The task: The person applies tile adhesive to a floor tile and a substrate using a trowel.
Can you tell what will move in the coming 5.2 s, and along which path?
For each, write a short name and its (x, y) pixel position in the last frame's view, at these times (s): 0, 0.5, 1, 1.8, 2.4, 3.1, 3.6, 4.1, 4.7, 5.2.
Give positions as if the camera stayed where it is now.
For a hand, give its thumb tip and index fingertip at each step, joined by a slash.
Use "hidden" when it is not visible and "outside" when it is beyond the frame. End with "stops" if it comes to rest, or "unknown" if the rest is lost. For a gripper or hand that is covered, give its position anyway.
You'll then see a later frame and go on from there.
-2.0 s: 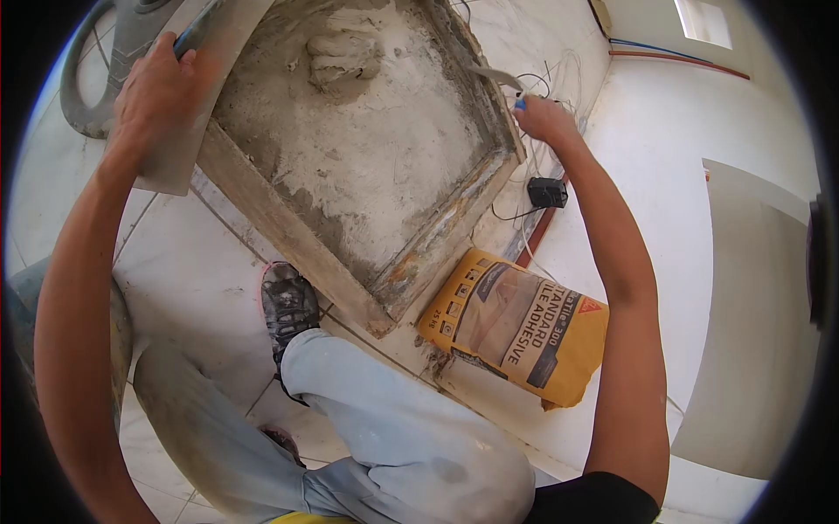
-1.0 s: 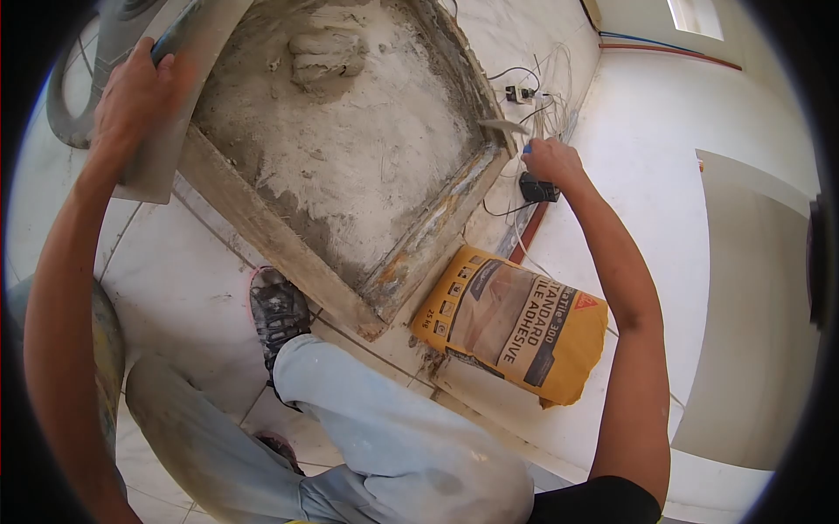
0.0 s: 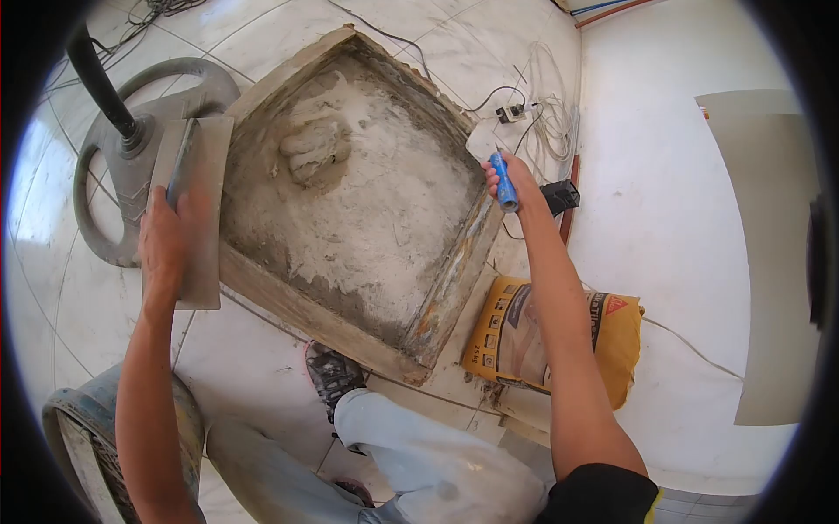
rectangular steel finishing trowel: (190, 199) (189, 200) (183, 202) (180, 203) (176, 208) (181, 208) (183, 208) (187, 208) (178, 209) (175, 209)
pointed trowel with blue handle: (496, 157) (461, 130) (439, 116) (394, 67) (410, 71) (420, 78) (476, 126) (527, 169) (395, 58) (345, 44)
right hand: (498, 154)/(484, 166) (473, 125)/(464, 142) (443, 107)/(432, 125) (397, 88)/(408, 83) (425, 85)/(431, 78) (436, 98)/(442, 90) (489, 146)/(499, 136) (540, 193)/(549, 184) (394, 61)/(408, 68) (365, 36)/(364, 36)

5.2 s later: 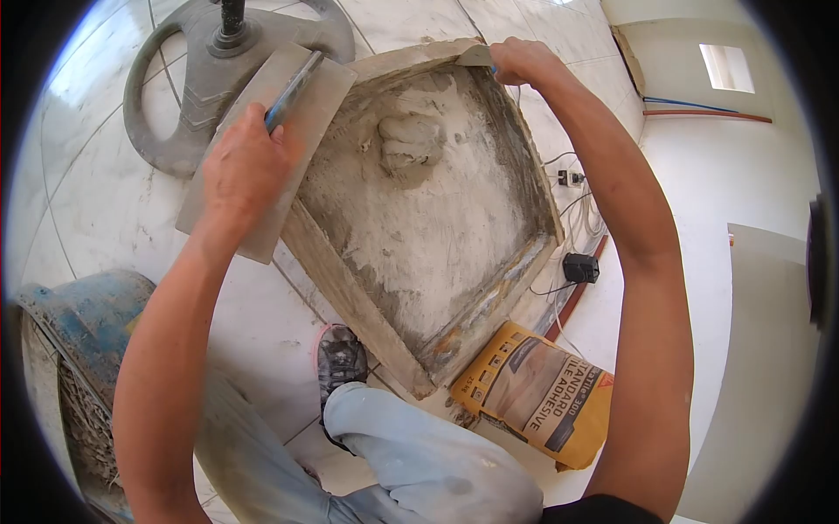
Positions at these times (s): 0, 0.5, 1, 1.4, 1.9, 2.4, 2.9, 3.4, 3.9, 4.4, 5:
rectangular steel finishing trowel: (270, 138) (268, 135) (271, 138) (267, 135) (273, 136) (280, 135) (245, 125) (191, 126) (240, 124) (257, 112) (254, 106)
pointed trowel with blue handle: (490, 63) (497, 58) (450, 69) (528, 81) (501, 81) (517, 100) (506, 91) (457, 101) (455, 130) (532, 129) (520, 61)
left hand: (281, 129)/(264, 123) (278, 128)/(261, 126) (279, 129)/(259, 125) (279, 128)/(260, 124) (281, 130)/(263, 127) (285, 130)/(264, 126) (249, 105)/(223, 112) (196, 89)/(178, 110) (232, 93)/(222, 113) (258, 93)/(239, 99) (259, 96)/(237, 99)
right hand: (514, 68)/(508, 65) (507, 68)/(501, 57) (472, 90)/(474, 79) (535, 82)/(539, 103) (503, 75)/(513, 100) (516, 100)/(523, 124) (494, 88)/(504, 114) (441, 120)/(450, 143) (439, 140)/(449, 166) (531, 157)/(537, 151) (537, 73)/(534, 70)

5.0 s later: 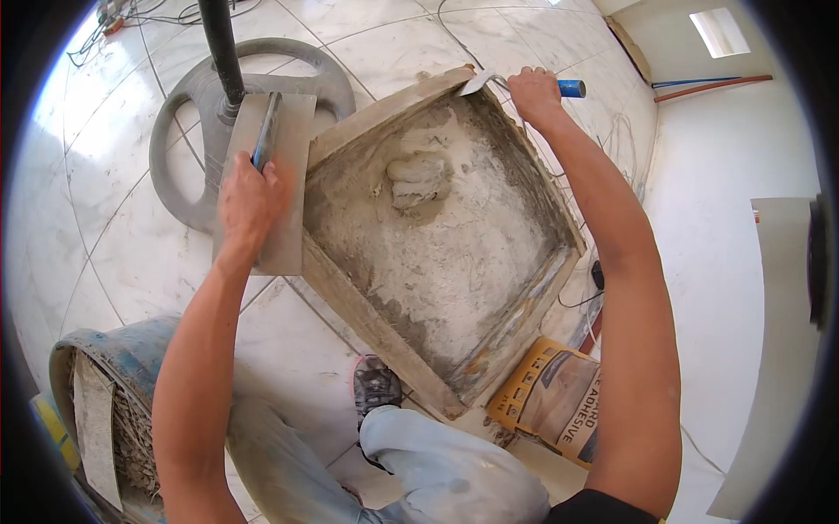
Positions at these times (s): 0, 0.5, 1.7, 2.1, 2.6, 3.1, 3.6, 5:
rectangular steel finishing trowel: (267, 173) (267, 175) (267, 176) (267, 176) (267, 176) (268, 176) (262, 182) (278, 323)
pointed trowel with blue handle: (506, 84) (502, 88) (494, 86) (485, 92) (461, 96) (417, 123) (393, 144) (419, 145)
left hand: (269, 164)/(252, 168) (269, 161)/(251, 167) (268, 165)/(251, 168) (268, 164)/(251, 166) (267, 165)/(250, 167) (271, 167)/(252, 167) (269, 169)/(249, 168) (267, 322)/(265, 335)
right hand: (523, 92)/(521, 89) (517, 95)/(518, 93) (498, 98)/(499, 98) (490, 98)/(491, 97) (473, 105)/(471, 98) (435, 133)/(431, 125) (400, 165)/(398, 152) (395, 167)/(393, 151)

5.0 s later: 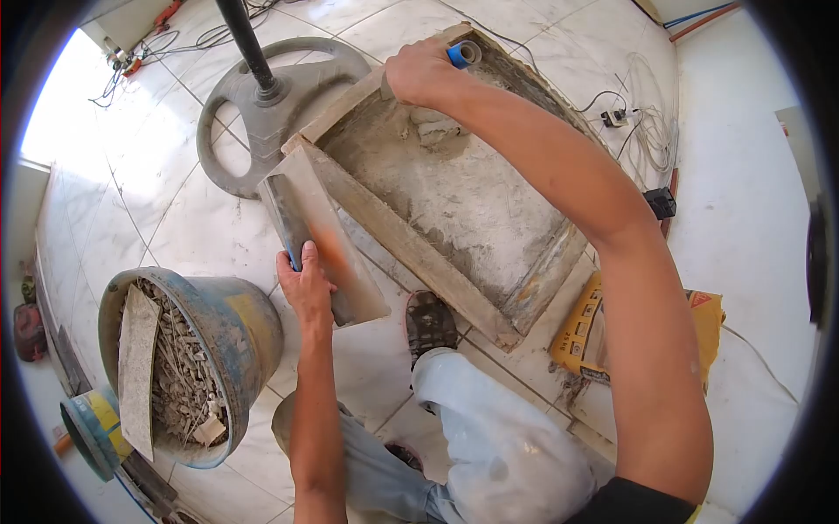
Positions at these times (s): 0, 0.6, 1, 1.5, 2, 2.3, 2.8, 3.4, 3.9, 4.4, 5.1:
rectangular steel finishing trowel: (319, 242) (307, 253) (316, 233) (307, 166) (308, 170) (306, 169) (295, 171) (297, 173) (285, 199) (299, 154) (311, 142)
pointed trowel with blue handle: (417, 72) (434, 65) (392, 122) (412, 142) (410, 148) (459, 181) (415, 163) (429, 170) (392, 188) (408, 165) (468, 197)
left hand: (307, 241)/(307, 256) (295, 253)/(294, 268) (299, 227)/(298, 242) (293, 156)/(288, 169) (296, 159)/(290, 169) (295, 159)/(289, 170) (283, 160)/(287, 172) (281, 162)/(289, 175) (265, 191)/(273, 202) (296, 132)/(286, 140) (307, 130)/(296, 138)
right hand: (401, 92)/(398, 83) (412, 86)/(411, 81) (399, 153)/(396, 146) (448, 171)/(441, 159) (447, 175)/(441, 163) (489, 205)/(482, 184) (443, 187)/(446, 184) (466, 204)/(466, 193) (427, 212)/(419, 185) (441, 195)/(443, 193) (495, 212)/(500, 210)

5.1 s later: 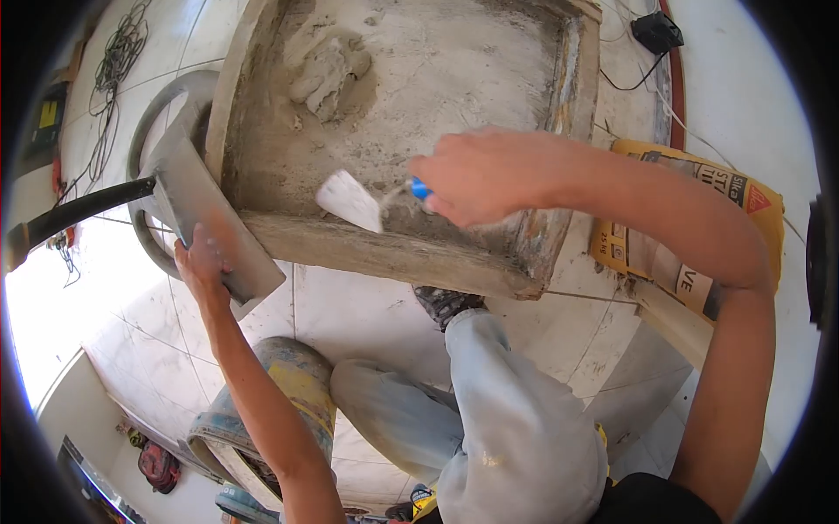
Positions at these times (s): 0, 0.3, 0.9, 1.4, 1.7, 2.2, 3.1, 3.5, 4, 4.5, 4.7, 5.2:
pointed trowel with blue handle: (388, 199) (275, 184) (285, 196) (274, 185) (275, 184) (353, 182) (278, 196) (297, 204) (369, 211) (368, 207) (360, 196) (400, 201)
right hand: (432, 202)/(442, 183) (310, 188)/(340, 175) (324, 201)/(349, 197) (314, 181)/(331, 165) (307, 183)/(323, 164) (387, 183)/(411, 160) (356, 186)/(360, 185) (379, 195)/(381, 190) (439, 200)/(438, 194) (430, 197)/(427, 194) (435, 187)/(432, 181) (489, 195)/(489, 188)

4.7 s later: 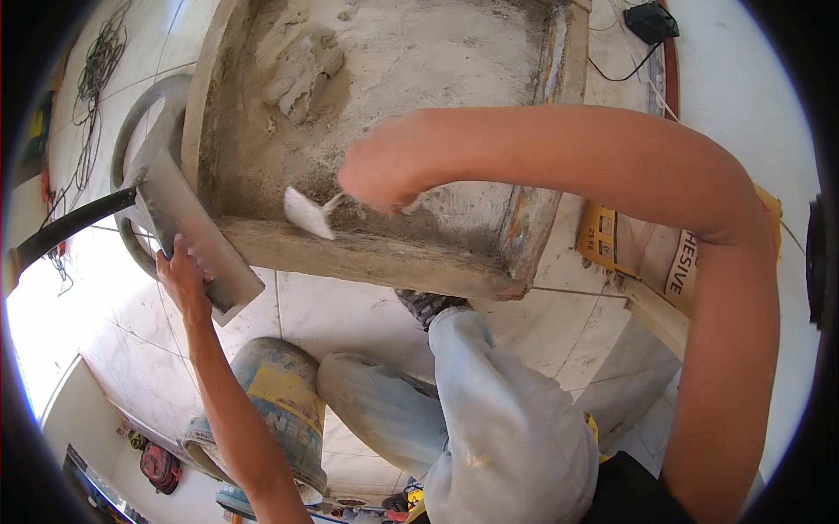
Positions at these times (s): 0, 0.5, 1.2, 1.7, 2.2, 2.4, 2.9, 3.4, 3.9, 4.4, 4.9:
pointed trowel with blue handle: (328, 207) (368, 211) (533, 216) (466, 210) (469, 193) (417, 204) (474, 185) (564, 137) (549, 163) (494, 121) (526, 90)
right hand: (405, 194)/(403, 188) (462, 202)/(462, 194) (537, 214)/(533, 203) (489, 325)/(479, 321) (473, 285)/(460, 282) (415, 225)/(403, 223) (534, 181)/(541, 163) (614, 139)/(597, 115) (599, 176)/(596, 158) (530, 150)/(545, 136) (507, 81)/(502, 101)

